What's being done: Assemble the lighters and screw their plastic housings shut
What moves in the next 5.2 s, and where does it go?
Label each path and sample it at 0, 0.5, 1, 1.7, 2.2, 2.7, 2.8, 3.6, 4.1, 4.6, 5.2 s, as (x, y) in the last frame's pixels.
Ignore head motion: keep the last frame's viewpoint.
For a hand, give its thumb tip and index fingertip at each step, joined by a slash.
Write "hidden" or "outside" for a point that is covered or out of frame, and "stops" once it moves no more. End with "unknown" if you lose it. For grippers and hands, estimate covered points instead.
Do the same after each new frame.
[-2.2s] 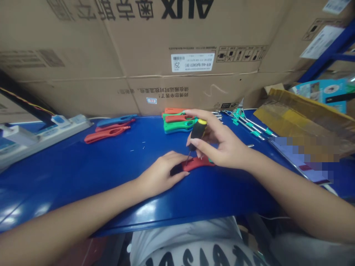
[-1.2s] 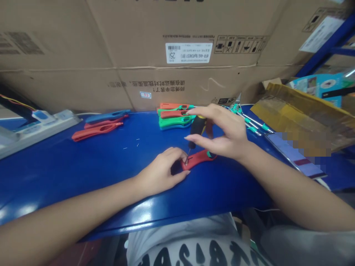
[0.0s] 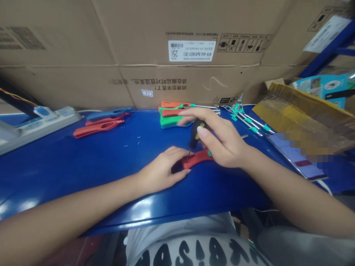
black and yellow screwdriver: (196, 136) (190, 138) (201, 131) (199, 135) (199, 134) (196, 136) (202, 136) (194, 133) (194, 134) (197, 137) (198, 137)
right hand: (197, 134)/(181, 119) (188, 143)/(177, 115) (187, 136)/(188, 113) (192, 138)/(185, 121) (203, 125)/(184, 113) (194, 136)/(183, 122) (192, 141)/(188, 124) (203, 126)/(180, 113) (193, 132)/(181, 117) (197, 137)/(182, 121) (192, 146)/(184, 128)

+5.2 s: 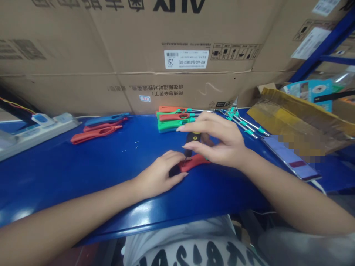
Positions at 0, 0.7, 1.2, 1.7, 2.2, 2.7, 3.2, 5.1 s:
black and yellow screwdriver: (192, 142) (197, 146) hidden (246, 105) (245, 111) (238, 110) (237, 113) hidden
red utility lighter: (197, 160) (195, 162) (195, 162) (196, 157) (194, 131) (180, 113) (180, 110) (177, 111)
left hand: (187, 173)/(192, 162) (187, 172)/(190, 164) (186, 173)/(190, 165) (177, 168)/(185, 153) (174, 132)/(174, 134) (165, 112)/(163, 114) (166, 114)/(165, 112) unknown
right hand: (187, 150)/(179, 134) (187, 153)/(176, 141) (186, 147)/(171, 126) (219, 108)/(222, 107) (236, 115)/(233, 113) (235, 108)/(229, 106) (233, 113)/(229, 112) (211, 126)/(209, 123)

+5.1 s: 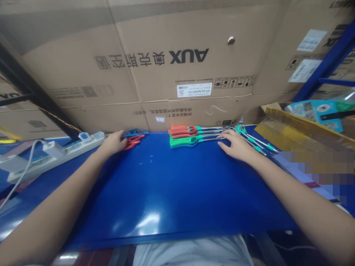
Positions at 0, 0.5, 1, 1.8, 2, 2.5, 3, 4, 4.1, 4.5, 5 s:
blue lighter housing half: hidden (132, 132) (133, 135) (155, 128) (186, 152) (190, 152) (201, 143) (195, 174) (194, 174) (192, 174) (194, 182)
blue lighter housing half: hidden hidden hidden (155, 131) (186, 161) (189, 161) stops
right hand: (219, 142)/(216, 140) (216, 144)/(213, 142) (216, 145)/(212, 144) (210, 144)/(206, 140) (200, 159)/(193, 150) (206, 157)/(205, 155) (214, 150)/(214, 149) (203, 170)/(200, 168) stops

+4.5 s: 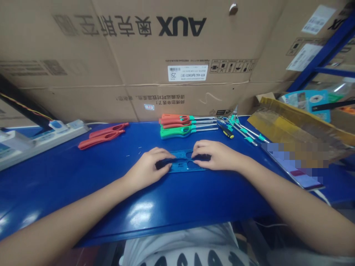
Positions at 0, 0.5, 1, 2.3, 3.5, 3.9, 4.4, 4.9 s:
blue lighter housing half: (184, 167) (185, 176) (185, 170) (186, 166) (179, 163) stops
metal lighter nozzle with wires: hidden hidden hidden (240, 121) (198, 148) (198, 149) (197, 153) (199, 163)
left hand: (171, 164)/(176, 159) (176, 170)/(179, 162) (173, 167)/(176, 160) (172, 173)/(178, 165) (170, 155)/(169, 150) (170, 156)/(167, 144) (170, 160)/(173, 153) (171, 163)/(176, 159)
right hand: (196, 162)/(192, 160) (196, 161)/(193, 160) (196, 161)/(193, 160) (242, 127)/(242, 123) (198, 153)/(199, 151) (198, 151)/(198, 153) (198, 154)/(200, 159) (202, 165)/(200, 166)

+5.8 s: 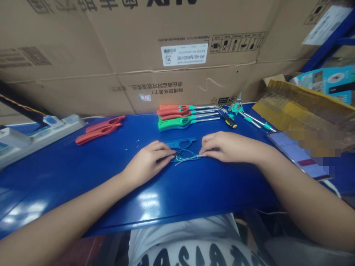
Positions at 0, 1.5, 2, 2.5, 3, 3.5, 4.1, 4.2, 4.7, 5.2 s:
left hand: (173, 157)/(179, 154) (173, 160)/(179, 155) (170, 165)/(179, 154) (176, 165)/(182, 152) (177, 167)/(184, 158) (175, 166)/(182, 157) (174, 166)/(182, 158) (174, 166)/(183, 158) (174, 167)/(184, 163) (174, 167)/(184, 163)
right hand: (205, 154)/(201, 159) (192, 163)/(190, 162) (193, 164)/(191, 163) (190, 155)/(191, 157) (189, 156)/(190, 159) (194, 162)/(191, 159) (193, 160)/(191, 160) (193, 160)/(192, 160) (194, 160)/(195, 159) (192, 158)/(192, 160)

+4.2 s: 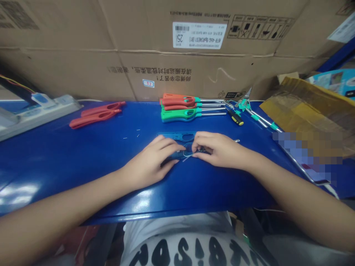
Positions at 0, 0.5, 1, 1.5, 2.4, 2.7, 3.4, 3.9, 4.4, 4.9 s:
left hand: (177, 159)/(187, 151) (177, 160)/(187, 156) stops
right hand: (197, 154)/(195, 154) (198, 154)/(199, 154) (196, 152)/(195, 154) (197, 152)/(196, 154) (197, 153)/(195, 156) (196, 152)/(194, 157) (195, 152)/(194, 156) (194, 152)/(194, 156) (195, 152)/(194, 156) (203, 150)/(200, 152)

